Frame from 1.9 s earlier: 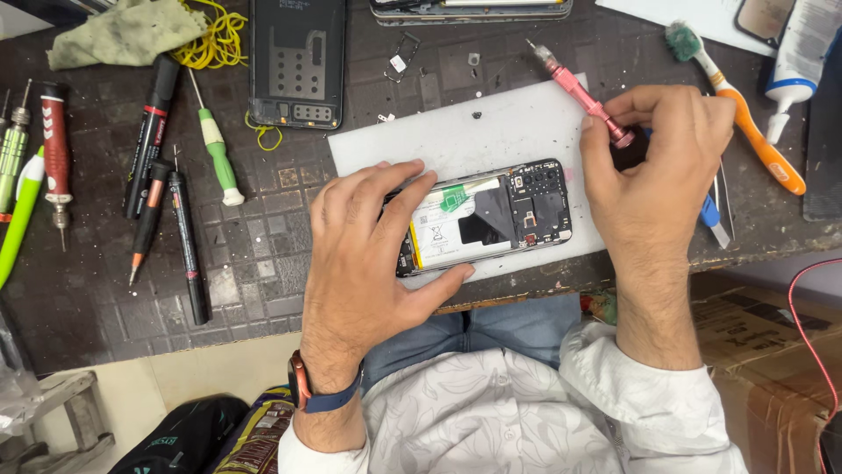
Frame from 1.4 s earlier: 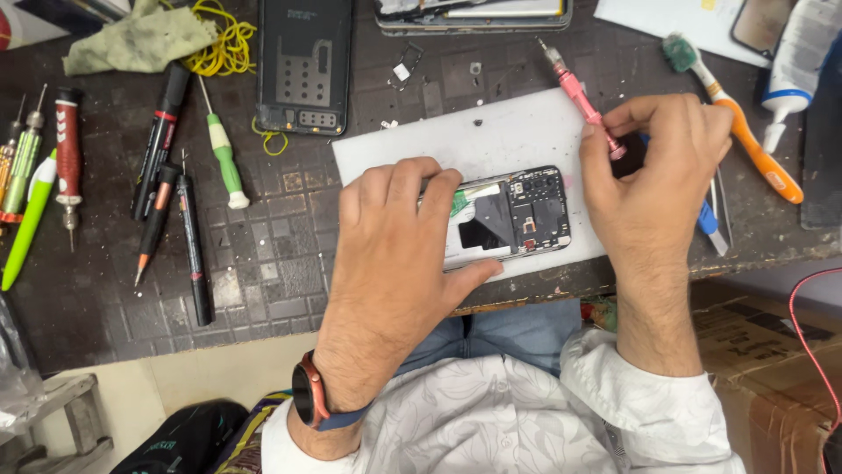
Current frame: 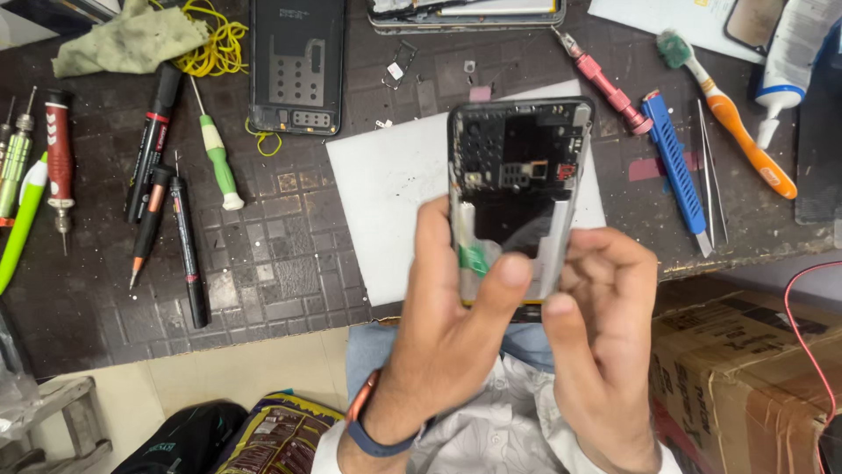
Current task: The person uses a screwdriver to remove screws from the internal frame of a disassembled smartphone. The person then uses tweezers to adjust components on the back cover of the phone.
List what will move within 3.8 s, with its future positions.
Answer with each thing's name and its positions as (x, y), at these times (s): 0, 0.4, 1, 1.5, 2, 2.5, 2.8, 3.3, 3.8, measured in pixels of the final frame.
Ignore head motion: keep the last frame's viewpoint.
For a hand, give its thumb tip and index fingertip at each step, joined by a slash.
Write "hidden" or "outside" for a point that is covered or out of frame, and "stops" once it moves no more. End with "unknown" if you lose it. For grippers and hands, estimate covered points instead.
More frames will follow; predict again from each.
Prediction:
smartphone with exposed internals: (516, 208) (529, 297) (451, 220) (448, 255) stops
left hand: (515, 265)/(492, 209) (500, 266)/(518, 213) (440, 203)/(463, 188) (434, 236)/(468, 243) (425, 242)/(458, 245) (425, 244)/(458, 241) (428, 240)/(457, 240) (435, 242)/(459, 234) (434, 235)/(462, 239)
right hand: (559, 302)/(580, 246) (572, 306)/(493, 275) (574, 250)/(568, 234) (499, 273)/(496, 257) (487, 282)/(488, 264) (487, 281)/(488, 262) (487, 275)/(489, 261) stops

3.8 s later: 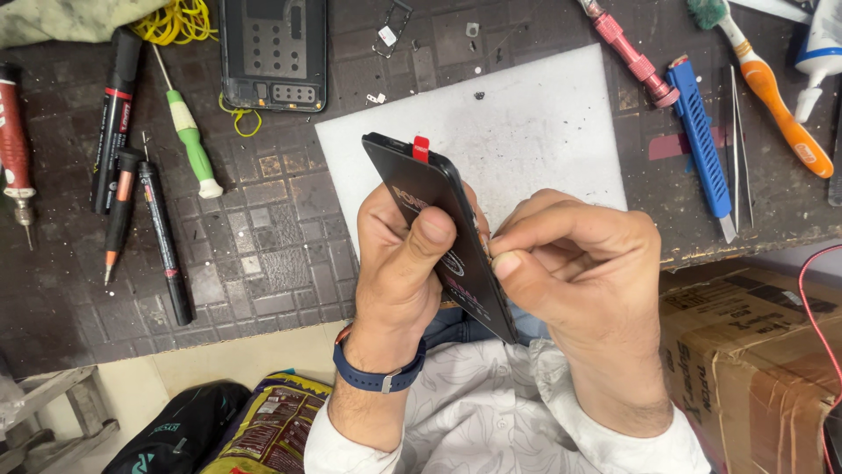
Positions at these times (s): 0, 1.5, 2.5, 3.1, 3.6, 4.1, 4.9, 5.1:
smartphone with exposed internals: (443, 237) (457, 198) (449, 220) (440, 244) (435, 252) (435, 251) (435, 246) (438, 238)
metal tweezers: (741, 147) (741, 147) (738, 128) (753, 234) (631, 274) (641, 290) (643, 294) (648, 275)
left hand: (432, 223)/(464, 222) (464, 181)/(462, 147) (456, 191)/(460, 167) (439, 220)/(454, 210) (439, 234)/(447, 217) (444, 233)/(452, 222) (443, 227)/(455, 220) (446, 211)/(459, 208)
right hand: (497, 258)/(501, 249) (525, 234)/(522, 198) (754, 176)/(772, 165) (746, 258)/(729, 261) (552, 268)/(587, 260) (544, 274)/(595, 266) (544, 269)/(601, 266) (563, 256)/(608, 255)

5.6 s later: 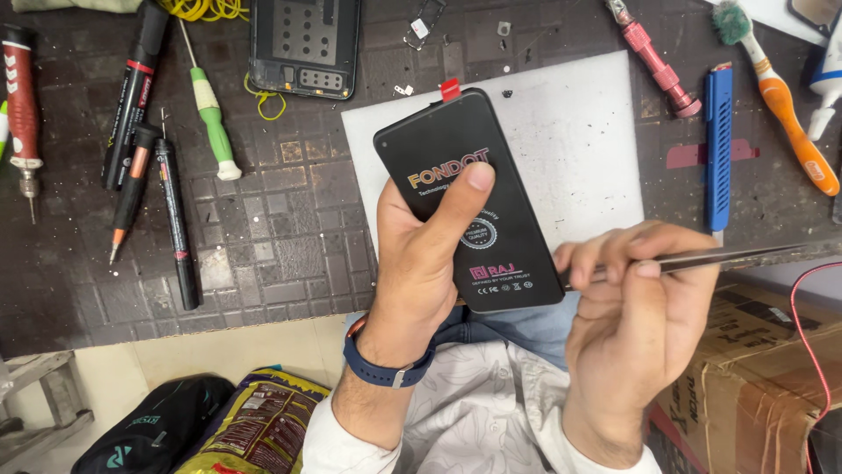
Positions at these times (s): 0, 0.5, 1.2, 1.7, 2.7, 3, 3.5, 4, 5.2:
smartphone with exposed internals: (470, 204) (483, 198) (488, 198) (489, 284) (481, 379) (484, 353) (464, 367) (464, 348) (486, 237)
metal tweezers: (691, 261) (584, 239) (589, 236) (618, 456) (634, 472) outside (629, 470) (628, 458) (643, 188)
left hand: (479, 173)/(483, 157) (447, 169)/(485, 142) (438, 178)/(483, 138) (428, 265)/(474, 217) (452, 347)/(453, 343) (396, 340)/(467, 324) (453, 360)/(454, 384) (383, 325)/(463, 373) (504, 211)/(508, 200)
right hand: (633, 251)/(636, 243) (553, 263)/(541, 260) (556, 262)/(546, 256) (523, 358)/(574, 352) (545, 417)/(586, 402) (532, 411)/(594, 393) (521, 399)/(570, 390) (527, 405)/(568, 379) (554, 246)/(548, 250)

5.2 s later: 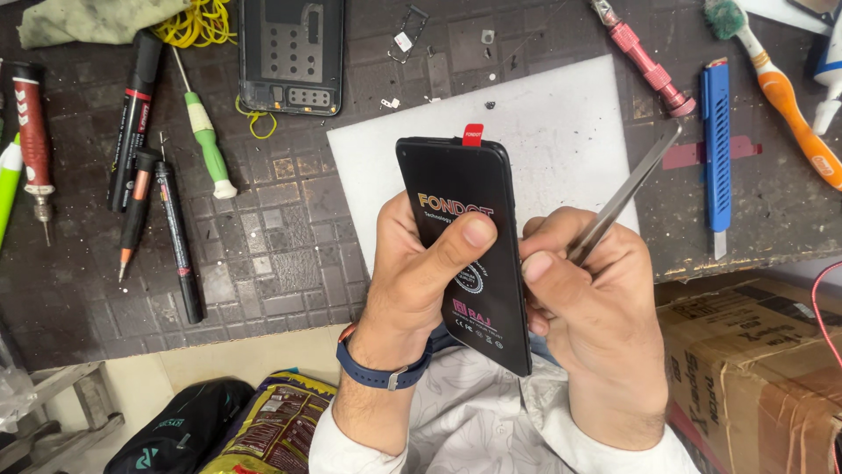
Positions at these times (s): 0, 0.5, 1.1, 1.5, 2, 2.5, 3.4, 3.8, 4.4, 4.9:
metal tweezers: (624, 198) (628, 196) (636, 196) (639, 194) (644, 196) (638, 186) (631, 263) (627, 252) (629, 255) (635, 257)
left hand: (481, 225)/(489, 212) (481, 223)/(491, 213) (485, 228)/(493, 211) (489, 226)/(497, 213) (489, 226)/(497, 219) (480, 222)/(487, 219) (468, 218)/(476, 218) (465, 223)/(473, 223) (467, 223)/(474, 220) (466, 218)/(474, 215)
right hand: (535, 258)/(531, 261) (532, 257)/(530, 259) (534, 259)/(533, 264) (532, 263)/(532, 266) (532, 267)/(535, 266) (589, 242)/(559, 212) (577, 270)/(572, 259) (564, 260)/(570, 251) (561, 265)/(567, 255) (555, 263)/(567, 254)

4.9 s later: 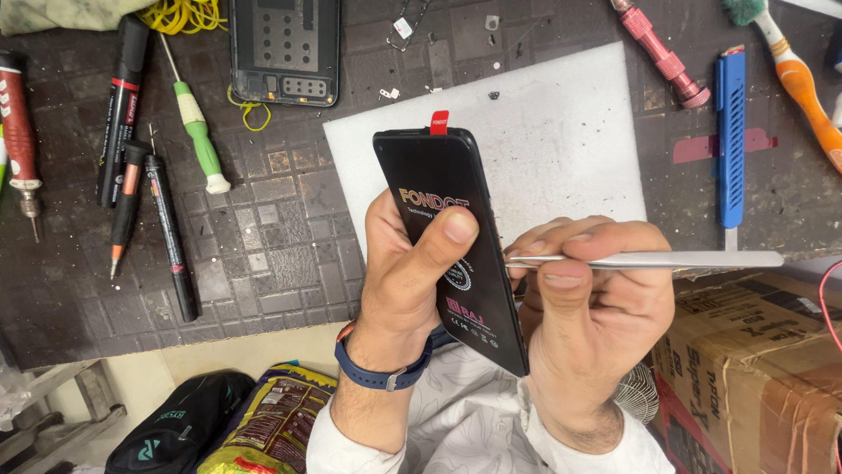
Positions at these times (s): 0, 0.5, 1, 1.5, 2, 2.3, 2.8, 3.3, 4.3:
metal tweezers: (645, 261) (640, 259) (638, 259) (642, 259) (643, 260) (645, 261) (648, 267) (650, 269) (658, 277)

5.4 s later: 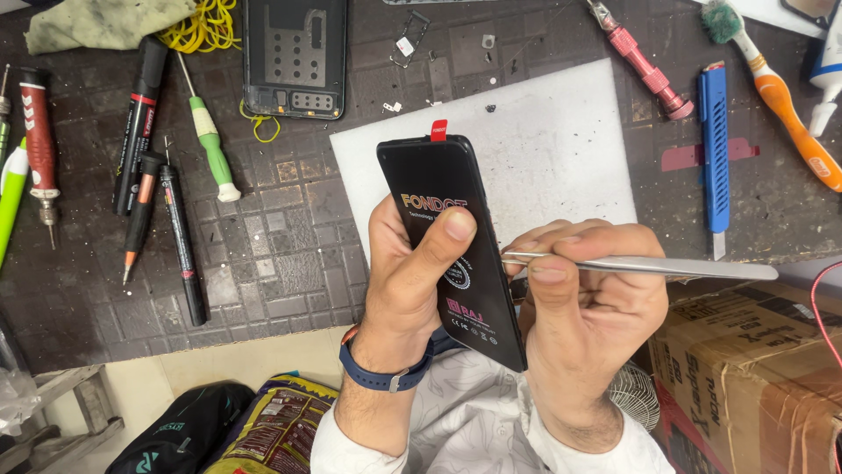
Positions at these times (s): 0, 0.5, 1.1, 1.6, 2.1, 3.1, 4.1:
smartphone with exposed internals: (453, 249) (454, 247) (454, 221) (482, 207) (485, 208) (488, 219) (488, 227)
metal tweezers: (639, 265) (635, 261) (610, 256) (602, 232) (597, 231) (598, 238) (613, 250)
left hand: (461, 215)/(470, 211) (461, 215)/(470, 208) (457, 185)/(467, 183) (429, 190)/(486, 170) (445, 194)/(491, 172) (467, 209)/(496, 182) (503, 226)/(511, 190)
right hand: (544, 260)/(565, 256) (569, 259)/(578, 253) (522, 310)/(556, 308) (521, 273)/(563, 282) (519, 274)/(562, 283) (521, 281)/(565, 292) (528, 290)/(572, 298)

